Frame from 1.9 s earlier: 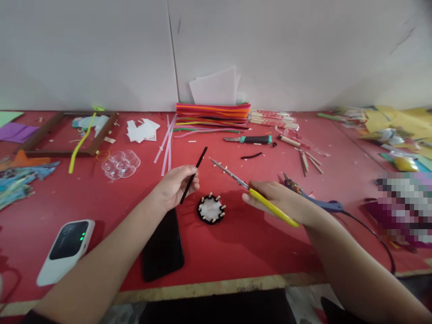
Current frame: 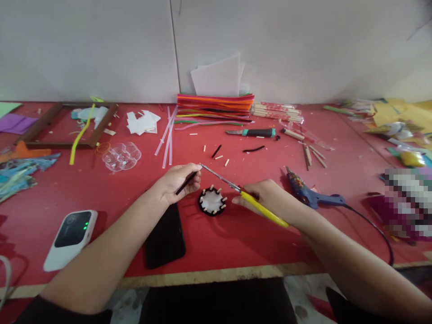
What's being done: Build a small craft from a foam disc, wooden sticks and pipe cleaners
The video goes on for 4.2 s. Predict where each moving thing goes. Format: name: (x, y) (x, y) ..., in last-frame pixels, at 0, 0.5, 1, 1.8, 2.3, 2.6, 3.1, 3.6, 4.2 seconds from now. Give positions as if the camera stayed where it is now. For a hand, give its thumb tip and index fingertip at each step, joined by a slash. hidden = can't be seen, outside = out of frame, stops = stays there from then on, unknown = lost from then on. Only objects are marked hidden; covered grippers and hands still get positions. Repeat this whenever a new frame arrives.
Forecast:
scissors with yellow and red handles: (243, 193) (247, 169) (251, 186) stops
black pipe cleaner length: (187, 182) (191, 172) (190, 166) (204, 166) (208, 169) (208, 169) (210, 169) (206, 162) (207, 161)
short black pipe cleaner piece: (217, 151) (217, 151) (217, 151) (203, 150) (201, 159) (200, 159) (204, 165) hidden hidden
left hand: (200, 167)/(198, 171) (194, 162)/(196, 160) (191, 161)/(189, 150) (201, 159)/(193, 159) (206, 161)/(199, 162) (205, 161)/(197, 163) (206, 161)/(199, 164) (203, 163)/(197, 165) (209, 169)/(205, 171)
right hand: (231, 201)/(256, 205) (246, 177)/(259, 183) (227, 138)/(228, 131) (206, 154)/(206, 158) (206, 167)/(207, 163) (205, 166)/(205, 165) (210, 169)/(207, 167) (213, 162)/(211, 166) (219, 156)/(216, 148)

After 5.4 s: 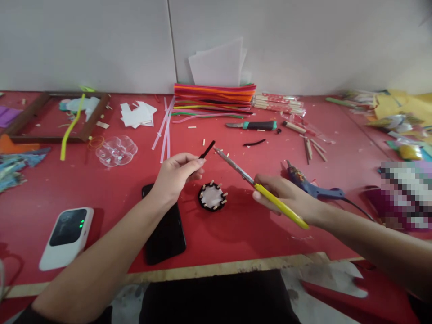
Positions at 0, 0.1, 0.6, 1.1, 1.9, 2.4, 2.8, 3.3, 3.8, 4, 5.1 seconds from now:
scissors with yellow and red handles: (257, 186) (253, 189) (244, 188) (245, 187) (240, 186) (243, 179) (244, 150) stops
black pipe cleaner length: (205, 153) (206, 154) (206, 157) (207, 158) (206, 159) (197, 158) (192, 158) (192, 157) (192, 158) stops
short black pipe cleaner piece: hidden hidden hidden hidden hidden (208, 145) (208, 145) (207, 143) (215, 171) (218, 183) (209, 160)
left hand: (206, 160)/(200, 164) (205, 162)/(199, 165) (206, 164)/(200, 168) (207, 165)/(201, 168) (206, 164)/(200, 169) (201, 157)/(195, 164) (200, 152)/(194, 154) (201, 153)/(194, 155) (201, 152)/(193, 155) (201, 153)/(193, 155) (202, 154)/(194, 159)
right hand: (244, 197)/(265, 197) (242, 199)/(264, 200) (235, 200)/(256, 201) (236, 198)/(254, 202) (230, 195)/(252, 201) (235, 189)/(253, 194) (241, 153)/(257, 161) (207, 146)/(214, 147) (220, 169)/(220, 169) (223, 180)/(224, 181) (214, 162)/(214, 162)

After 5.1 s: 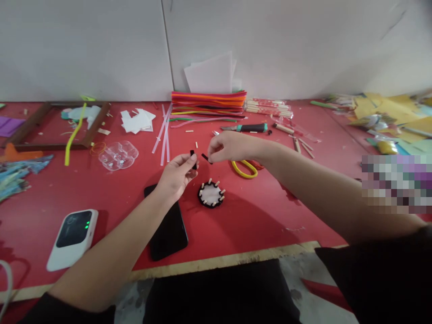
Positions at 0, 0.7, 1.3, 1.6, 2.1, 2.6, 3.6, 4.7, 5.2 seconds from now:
black pipe cleaner length: (194, 160) (193, 159) (196, 162) (196, 162) (198, 174) (198, 164) (191, 152) hidden hidden
short black pipe cleaner piece: (207, 158) (196, 158) hidden hidden hidden hidden hidden hidden hidden
long black pipe cleaner: hidden hidden hidden hidden (236, 112) (233, 78) (243, 192) (185, 217) (184, 220)
left hand: (200, 154)/(193, 160) (199, 155)/(191, 158) (204, 158)/(195, 162) (204, 159)/(195, 159) (208, 175)/(208, 173) (199, 160)/(199, 158) (200, 154)/(188, 151) (214, 170)/(207, 163) (218, 171)/(210, 168)
right hand: (211, 162)/(211, 162) (199, 156)/(200, 157) (228, 111)/(225, 113) (219, 118)/(216, 117) (224, 110)/(216, 112) (224, 84)/(229, 97) (217, 181)/(232, 193) (214, 168)/(209, 167) (219, 161)/(215, 162)

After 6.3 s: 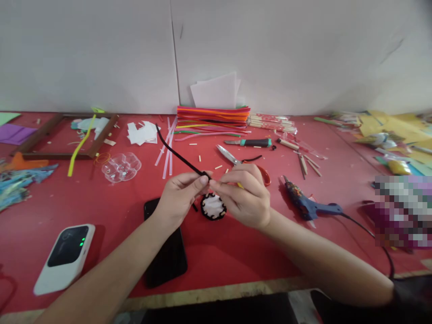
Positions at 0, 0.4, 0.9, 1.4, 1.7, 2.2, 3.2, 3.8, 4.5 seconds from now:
scissors with yellow and red handles: (239, 164) (239, 164) (239, 164) (239, 164) (243, 168) (269, 150) (248, 187) (245, 189) (243, 190)
long black pipe cleaner: (181, 158) (182, 153) (181, 148) (167, 141) (189, 135) (181, 128) (199, 149) (203, 140) (199, 145)
left hand: (211, 177)/(209, 177) (213, 176)/(211, 178) (216, 181)/(215, 185) (214, 178)/(211, 183) (211, 177)/(207, 180) (202, 172)/(196, 175) (204, 180)/(202, 182) (207, 182)/(203, 184) (209, 184)/(202, 188)
right hand: (218, 186)/(207, 186) (214, 194)/(207, 190) (215, 193)/(214, 187) (237, 174)/(240, 175) (254, 184)/(255, 180) (258, 155)/(273, 163) (243, 201)/(257, 196) (240, 203)/(253, 195) (237, 204)/(256, 194)

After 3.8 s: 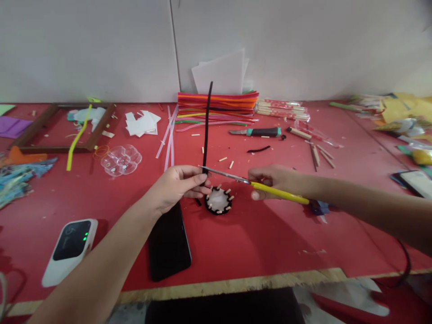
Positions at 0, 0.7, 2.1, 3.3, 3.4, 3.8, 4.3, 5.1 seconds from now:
scissors with yellow and red handles: (252, 184) (251, 185) (263, 205) stops
long black pipe cleaner: (207, 131) (202, 136) (195, 138) stops
black pipe cleaner segment: hidden hidden (198, 168) (200, 165) (200, 165) (202, 165) (208, 167) (213, 167)
left hand: (211, 176)/(206, 178) (213, 179)/(206, 182) (206, 167)/(200, 167) (207, 163)/(199, 166) (207, 164)/(201, 163) (208, 166)/(201, 164) (207, 167)/(200, 162) (208, 165)/(201, 170)

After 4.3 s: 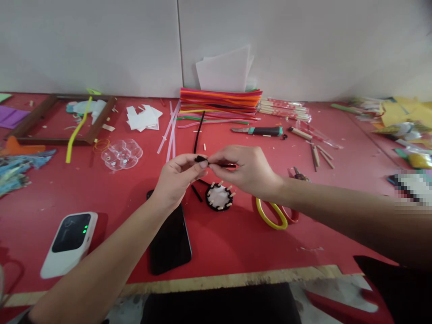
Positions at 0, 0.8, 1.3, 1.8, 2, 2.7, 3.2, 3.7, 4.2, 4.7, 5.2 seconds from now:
scissors with yellow and red handles: (267, 202) (267, 202) (267, 202) (267, 202) (266, 187) (293, 179) (253, 191) (252, 193) (251, 195) (258, 181) (258, 160)
black pipe cleaner segment: (211, 163) (216, 163) (211, 172) (208, 157) (209, 151) (204, 153) (212, 162) (213, 164) (213, 165) (203, 167) (206, 163)
left hand: (211, 163)/(203, 158) (212, 161)/(204, 166) (221, 179)/(213, 175) (214, 168)/(207, 172) (207, 163)/(204, 167) (207, 163)/(200, 170) (211, 172)/(203, 177) (212, 174)/(205, 178) (212, 174)/(205, 178) (206, 165)/(201, 169) (206, 167)/(201, 166)
right hand: (215, 165)/(208, 168) (216, 165)/(209, 163) (221, 168)/(216, 178) (246, 163)/(245, 158) (275, 198)/(284, 201) (285, 188)/(292, 195) (246, 199)/(263, 204) (244, 202)/(262, 205) (243, 206)/(261, 210) (246, 189)/(268, 191) (262, 166)/(262, 170)

